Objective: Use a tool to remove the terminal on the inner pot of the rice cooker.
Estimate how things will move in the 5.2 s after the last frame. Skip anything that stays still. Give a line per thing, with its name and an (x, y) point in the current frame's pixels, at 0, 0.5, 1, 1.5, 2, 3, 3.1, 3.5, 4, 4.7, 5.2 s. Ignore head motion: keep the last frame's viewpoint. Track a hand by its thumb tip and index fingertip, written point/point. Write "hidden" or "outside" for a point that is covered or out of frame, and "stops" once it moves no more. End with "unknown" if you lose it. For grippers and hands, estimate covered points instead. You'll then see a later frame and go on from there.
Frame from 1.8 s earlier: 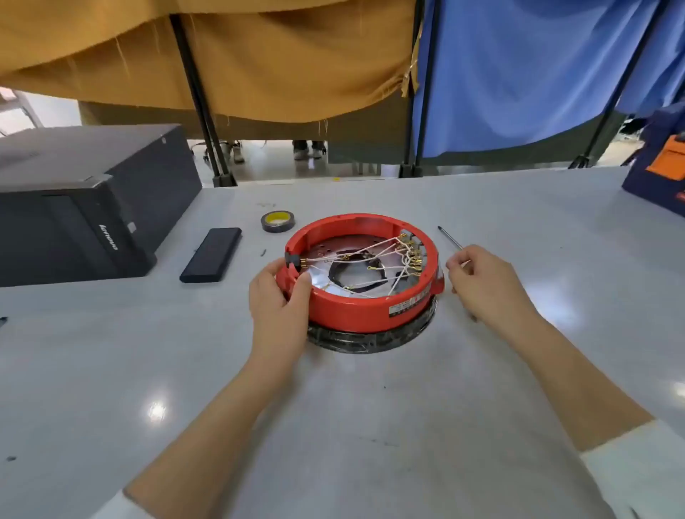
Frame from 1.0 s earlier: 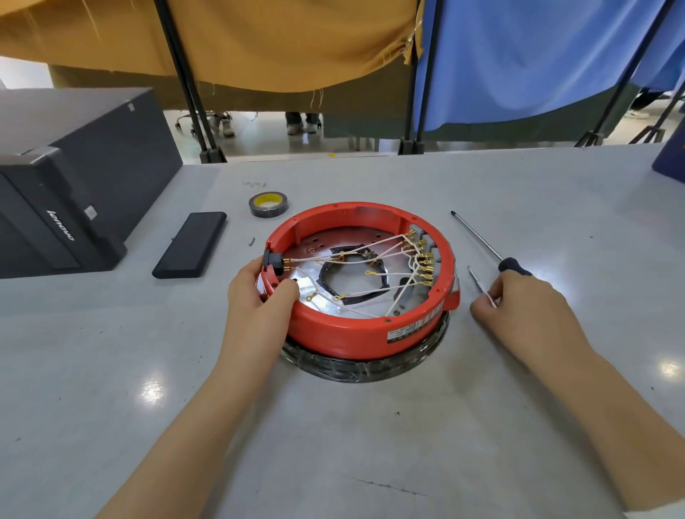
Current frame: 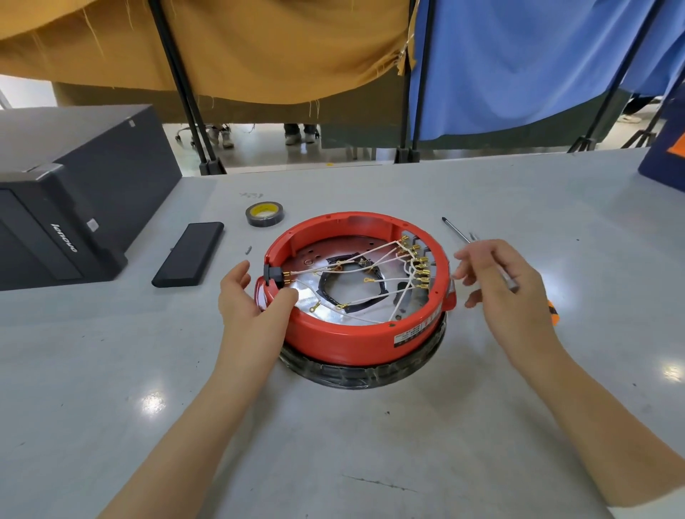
red round rice cooker body with wiring: (356, 296) (363, 297) (356, 342) (383, 441) (389, 438) (391, 437) (392, 437) (397, 441) (398, 440) (398, 433) (399, 434)
slim silver precision screwdriver: (499, 269) (481, 254) (477, 252) (450, 282) (438, 242) (393, 265) (386, 262) (377, 270) (376, 272) (374, 278) (373, 276)
left hand: (290, 286)/(250, 255) (292, 285)/(261, 253) (314, 255)/(305, 229) (318, 321)/(339, 291) (330, 316)/(353, 280) (340, 300)/(344, 297) (338, 296)/(342, 294) (334, 306)/(335, 301) (335, 326)/(339, 290) (330, 323)/(341, 288) (329, 322)/(341, 287)
right hand: (474, 242)/(456, 256) (431, 271)/(463, 241) (428, 288)/(451, 249) (424, 326)/(425, 291) (398, 251)/(401, 247) (362, 276)/(356, 282) (356, 270)/(351, 278) (345, 276)/(356, 282) (350, 274)/(356, 285) (349, 282)/(352, 291) (343, 286)/(347, 293)

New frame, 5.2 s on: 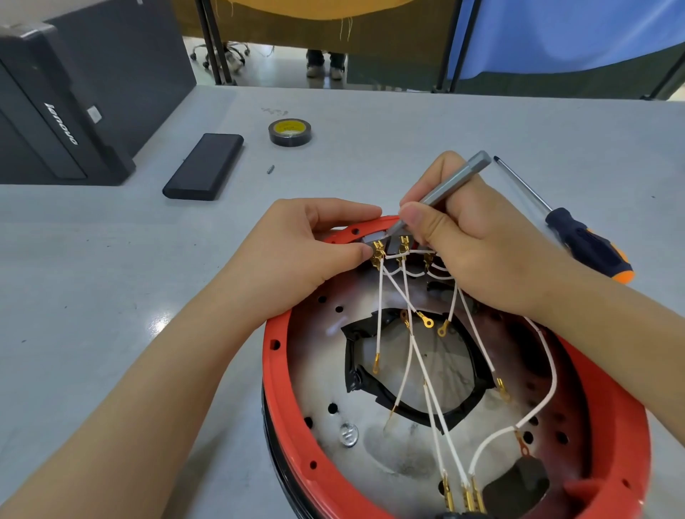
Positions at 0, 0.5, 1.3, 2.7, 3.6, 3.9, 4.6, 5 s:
slim silver precision screwdriver: (439, 194) (423, 179) (417, 184) (419, 178) (402, 171) (438, 182) (430, 186) (412, 175)
right hand: (396, 204)/(403, 212) (385, 188)/(393, 201) (380, 199)/(388, 208) (385, 187)/(389, 200) (367, 185)/(375, 196) (399, 194)/(397, 206) (393, 198)/(393, 209) (379, 182)/(385, 196)

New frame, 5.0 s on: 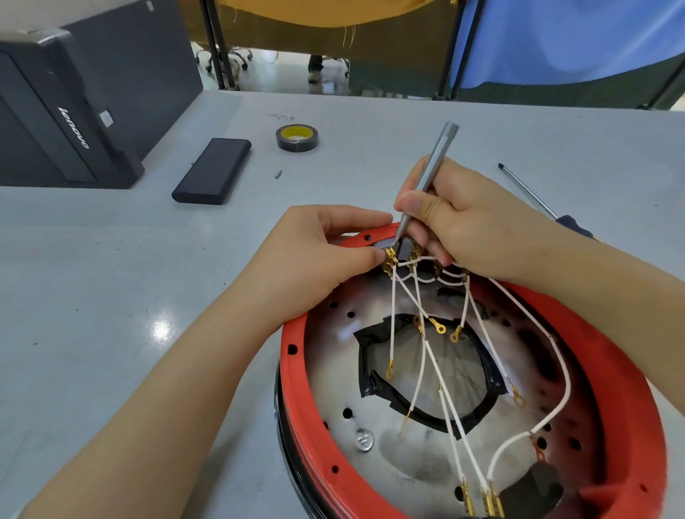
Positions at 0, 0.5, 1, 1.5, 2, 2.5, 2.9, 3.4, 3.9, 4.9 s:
slim silver precision screwdriver: (424, 183) (440, 188) (433, 195) (420, 180) (422, 191) (410, 180) (393, 179) (413, 182) (393, 178) (445, 189)
right hand: (391, 189)/(397, 203) (403, 198)/(406, 209) (399, 208)/(400, 220) (386, 186)/(393, 199) (395, 198)/(400, 218) (380, 186)/(391, 205) (368, 182)/(378, 200) (384, 192)/(390, 211) (367, 182)/(370, 200) (409, 193)/(409, 208)

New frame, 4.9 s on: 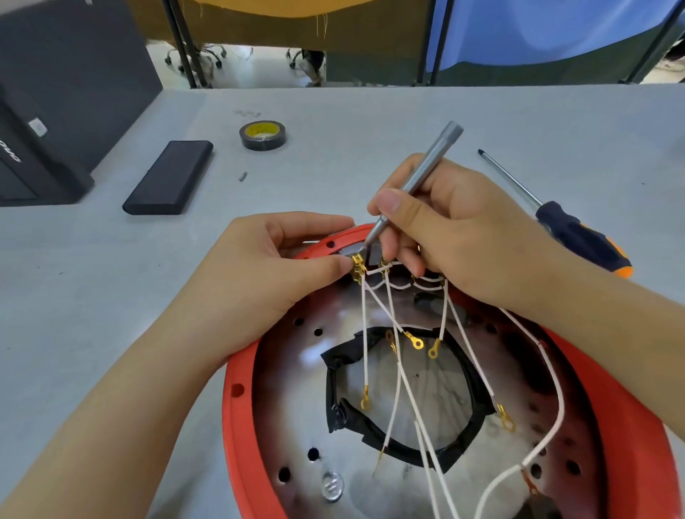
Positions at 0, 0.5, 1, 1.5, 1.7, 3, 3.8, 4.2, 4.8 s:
slim silver precision screwdriver: (413, 184) (410, 187) (398, 182) (368, 174) (361, 174) (364, 173) (367, 175) (364, 179) (353, 174)
right hand: (372, 192)/(374, 209) (371, 195)/(368, 209) (360, 192)/(363, 209) (334, 176)/(346, 207) (335, 177)/(347, 209) (333, 178)/(342, 211) (337, 181)/(345, 211) (333, 191)/(340, 218) (321, 178)/(339, 210)

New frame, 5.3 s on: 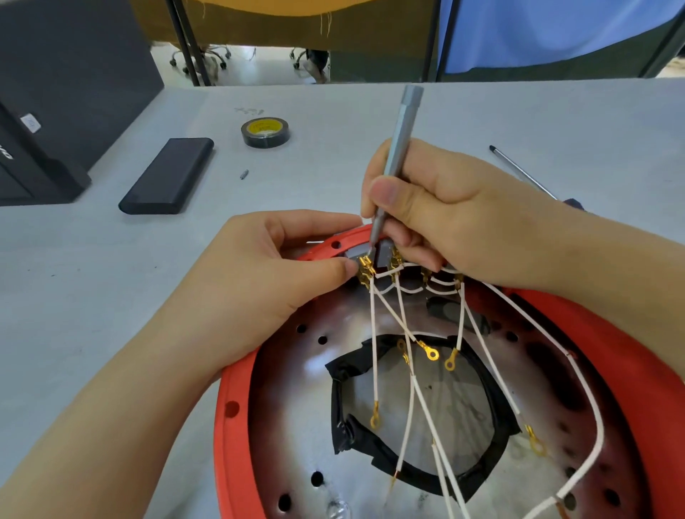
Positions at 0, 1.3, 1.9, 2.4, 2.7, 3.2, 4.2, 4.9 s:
slim silver precision screwdriver: (393, 168) (383, 167) (380, 167) (387, 158) (379, 166) (350, 171) (355, 172) (364, 171)
right hand: (361, 179)/(362, 210) (351, 177)/(355, 207) (346, 182)/(355, 211) (355, 166)/(361, 199) (350, 177)/(358, 208) (323, 176)/(339, 207) (325, 172)/(344, 210) (335, 172)/(349, 212)

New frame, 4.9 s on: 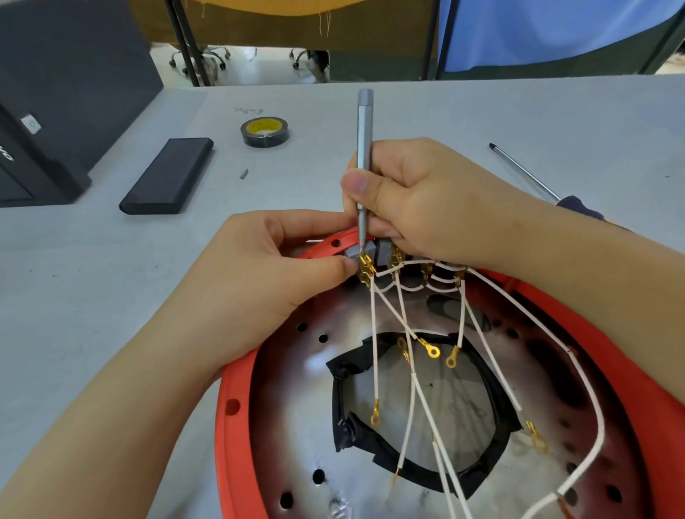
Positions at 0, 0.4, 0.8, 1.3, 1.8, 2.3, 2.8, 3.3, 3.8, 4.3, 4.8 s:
slim silver precision screwdriver: (364, 169) (352, 173) (367, 168) (372, 168) (373, 166) (364, 167) (371, 168) (357, 171) (375, 164) (369, 171) (432, 147)
left hand: (360, 267)/(384, 226) (361, 262)/(381, 226) (357, 265)/(378, 223) (360, 266)/(385, 224) (360, 263)/(380, 223) (359, 267)/(384, 228) (363, 268)/(389, 224) (373, 274)/(385, 227) (361, 266)/(375, 223) (369, 270)/(382, 223) (360, 271)/(373, 227)
right hand: (335, 170)/(349, 210) (327, 174)/(343, 212) (340, 170)/(355, 207) (343, 169)/(355, 209) (343, 168)/(355, 206) (340, 166)/(355, 209) (343, 173)/(355, 211) (330, 171)/(347, 213) (348, 165)/(357, 204) (342, 172)/(357, 212) (382, 147)/(398, 196)

